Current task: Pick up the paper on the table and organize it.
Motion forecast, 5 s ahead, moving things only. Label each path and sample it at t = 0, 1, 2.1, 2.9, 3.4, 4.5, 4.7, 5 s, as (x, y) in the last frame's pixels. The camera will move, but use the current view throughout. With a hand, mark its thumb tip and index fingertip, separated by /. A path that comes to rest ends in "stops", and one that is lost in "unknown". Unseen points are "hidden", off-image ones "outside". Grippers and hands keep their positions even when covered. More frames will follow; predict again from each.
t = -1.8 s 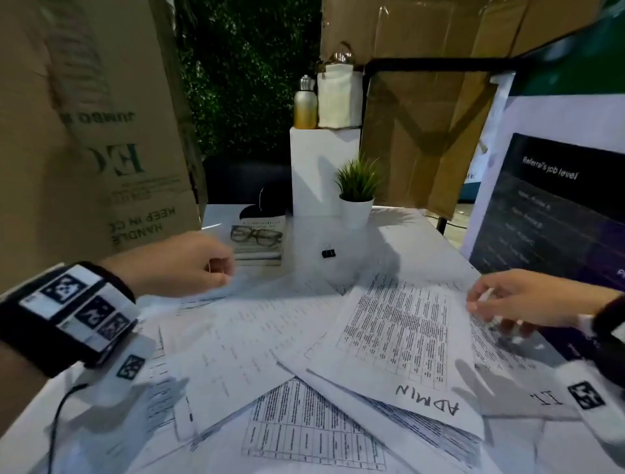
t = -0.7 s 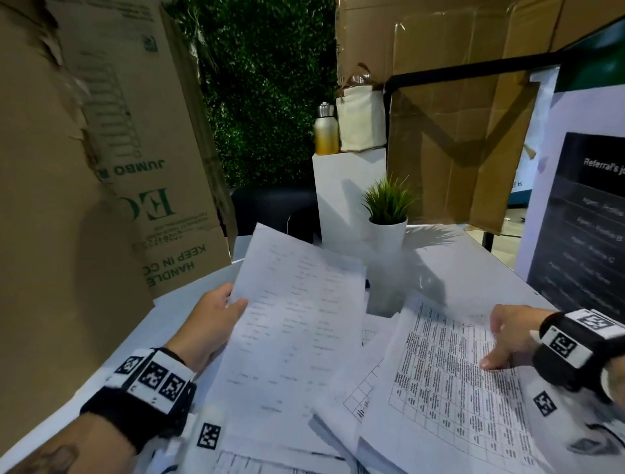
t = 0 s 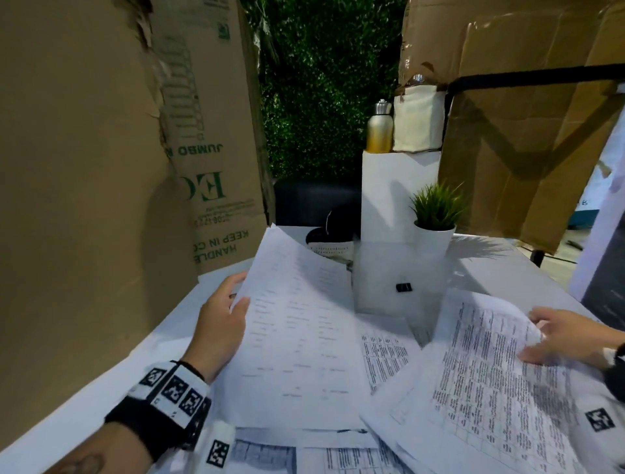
stack of printed papers: (493, 386) (313, 338) (491, 277) (555, 399) (607, 240) (571, 300) (577, 329) (573, 356)
paper with faint word lists: (298, 332) (263, 247) hidden hidden hidden hidden hidden hidden
left hand: (246, 295)/(254, 273) (245, 284)/(252, 285) (441, 237)/(448, 247) (516, 364)/(475, 340) (537, 244)/(470, 197) (513, 274)/(523, 270) (548, 320)/(531, 300) (518, 331)/(521, 344)
right hand: (526, 369)/(530, 346) (325, 270)/(339, 256) (553, 255)/(538, 245) (619, 365)/(606, 333) outside outside outside outside/(621, 334)

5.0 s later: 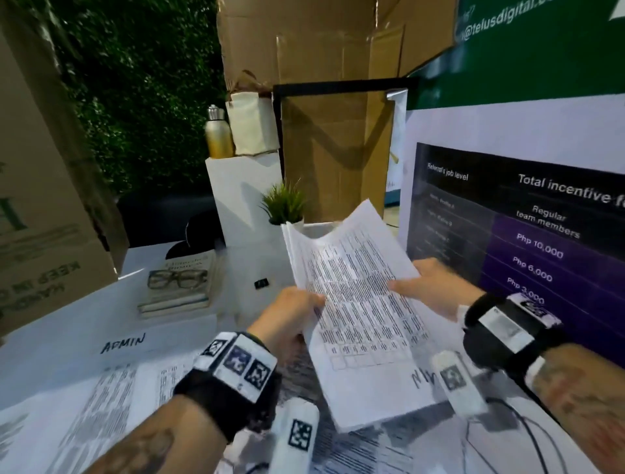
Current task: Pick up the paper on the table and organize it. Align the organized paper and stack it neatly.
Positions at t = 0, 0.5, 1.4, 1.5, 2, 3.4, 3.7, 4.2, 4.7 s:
stack of printed papers: (361, 308) (372, 339) (336, 277) (336, 273) (333, 394) (196, 358) (197, 407) (167, 274) (184, 306)
left hand: (321, 301)/(317, 312) (337, 346)/(338, 345) (297, 294)/(295, 284) (296, 310)/(299, 306) (336, 439)/(348, 452) (135, 357)/(142, 370) (142, 410)/(144, 414) (76, 332)/(28, 314) (128, 331)/(133, 350)
right hand: (387, 284)/(388, 282) (400, 320)/(407, 317) (361, 274)/(368, 268) (345, 284)/(366, 285) (329, 361)/(343, 341) (221, 338)/(241, 329) (231, 380)/(233, 367) (229, 295)/(246, 248) (227, 304)/(243, 301)

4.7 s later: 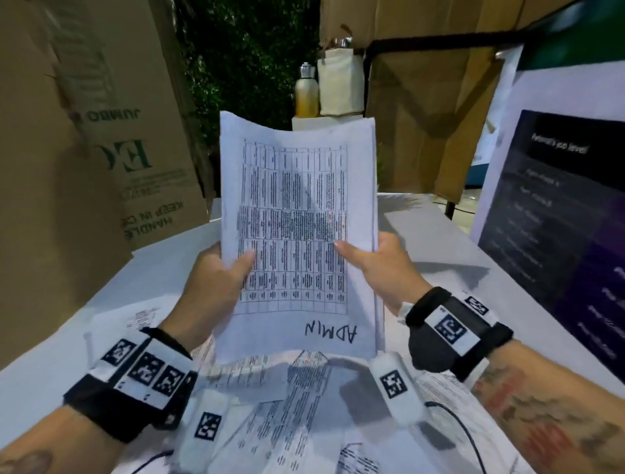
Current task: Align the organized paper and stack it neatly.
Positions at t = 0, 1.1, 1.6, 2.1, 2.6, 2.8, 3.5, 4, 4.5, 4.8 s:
stack of printed papers: (296, 235) (442, 267) (417, 232) (248, 293) (232, 305) (228, 248) (229, 229) (331, 258) (407, 342) (415, 288)
left hand: (254, 247)/(259, 261) (394, 264)/(395, 252) (373, 267)/(367, 270) (206, 286)/(208, 284) (196, 297)/(194, 301) (186, 256)/(179, 237) (201, 248)/(199, 246) (304, 282)/(310, 285) (390, 369)/(393, 400) (390, 334)/(386, 346)
right hand: (332, 238)/(339, 242) (487, 270)/(501, 233) (429, 262)/(454, 273) (273, 304)/(285, 302) (270, 304)/(269, 285) (267, 263)/(294, 212) (264, 232)/(271, 234) (350, 238)/(365, 231) (416, 315)/(428, 310) (444, 267)/(440, 254)

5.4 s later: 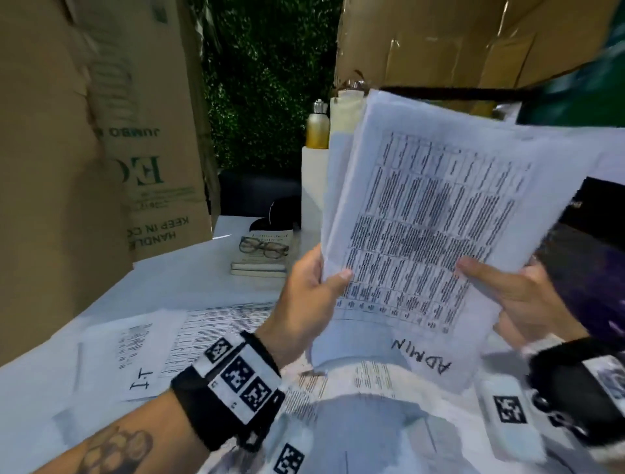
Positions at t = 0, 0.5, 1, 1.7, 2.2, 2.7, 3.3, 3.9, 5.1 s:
stack of printed papers: (425, 239) (291, 273) (264, 279) (219, 336) (218, 257) (250, 255) (225, 269) (190, 373) (218, 296)
left hand: (347, 269)/(355, 251) (255, 279)/(254, 264) (237, 300)/(233, 295) (243, 357)/(266, 364) (197, 303)/(187, 318) (190, 251)/(191, 230) (178, 265)/(177, 259) (172, 348)/(173, 349) (176, 296)/(181, 294)
right hand: (459, 267)/(454, 239) (316, 277)/(328, 273) (292, 285)/(298, 285) (220, 315)/(227, 301) (261, 245)/(256, 204) (278, 254)/(287, 241) (255, 272)/(254, 273) (215, 383)/(232, 406) (276, 295)/(274, 296)

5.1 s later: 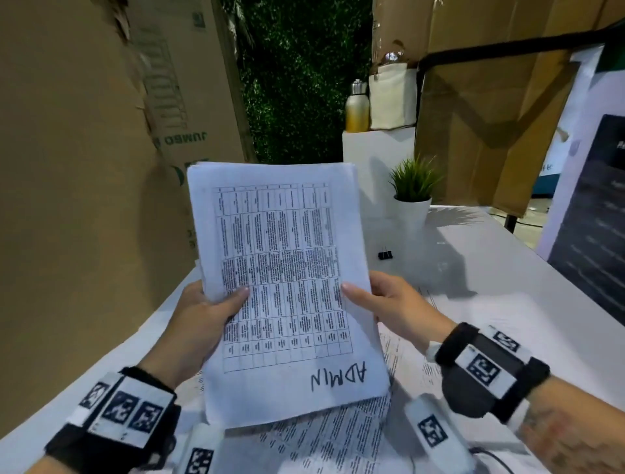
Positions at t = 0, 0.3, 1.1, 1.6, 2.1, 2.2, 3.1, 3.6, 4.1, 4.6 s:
stack of printed papers: (285, 288) (302, 352) (354, 310) (300, 249) (227, 344) (211, 365) (224, 332) (258, 324) (309, 326) (289, 330)
printed sheet marked H.R.: hidden hidden hidden hidden hidden hidden (328, 233) (357, 310) (314, 326) (293, 331)
left hand: (246, 290)/(250, 288) (277, 344)/(268, 350) (300, 293)/(307, 285) (253, 272)/(219, 223) (182, 368)/(179, 354) (167, 388)/(161, 376) (182, 349)/(182, 335) (252, 322)/(262, 315) (266, 329)/(295, 339) (254, 351)/(254, 337)
right hand: (343, 285)/(338, 286) (374, 340)/(393, 308) (416, 206)/(420, 218) (355, 267)/(352, 248) (270, 273)/(272, 286) (267, 296)/(259, 303) (351, 207)/(355, 212) (391, 277)/(391, 283) (363, 316)/(370, 289) (371, 297)/(380, 285)

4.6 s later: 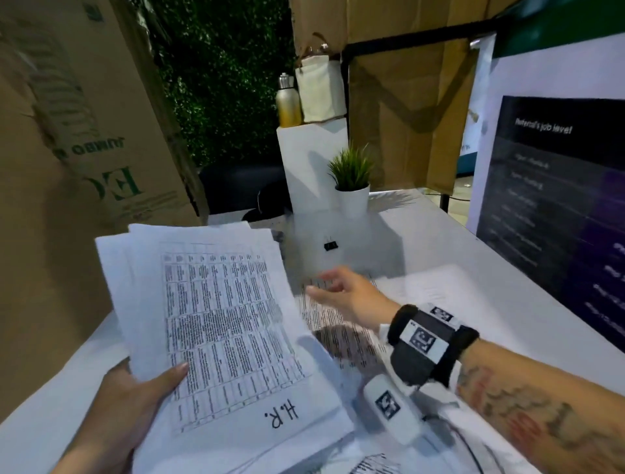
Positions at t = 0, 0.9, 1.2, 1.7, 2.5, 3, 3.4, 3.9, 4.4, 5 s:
stack of printed papers: (225, 337) (238, 359) (246, 369) (237, 346) (205, 283) (209, 338) (224, 348) (216, 350) (154, 359) (183, 369)
printed sheet marked H.R.: (229, 337) (243, 358) (252, 368) hidden hidden hidden hidden hidden hidden hidden
sheets with printed table: (342, 327) (369, 262) (346, 213) (244, 340) hidden hidden hidden hidden hidden hidden
sheets with faint word lists: hidden (394, 396) (394, 396) (394, 396) (394, 396) (394, 396) (394, 396) (389, 365) (285, 379) (275, 343)
left hand: (188, 366)/(184, 352) (202, 385)/(204, 365) (206, 388)/(206, 364) (176, 357)/(205, 350) (171, 326)/(164, 288) (178, 349)/(191, 335) (187, 366)/(200, 357) (177, 367)/(191, 352) (120, 394)/(136, 376) (142, 399)/(156, 374)
right hand: (305, 290)/(317, 276) (382, 224)/(376, 215) (365, 197)/(358, 186) (270, 305)/(281, 287) (237, 284)/(239, 258) (414, 316)/(436, 269) (430, 326)/(433, 294) (401, 279)/(397, 275) (295, 311)/(307, 309) (330, 277)/(328, 252)

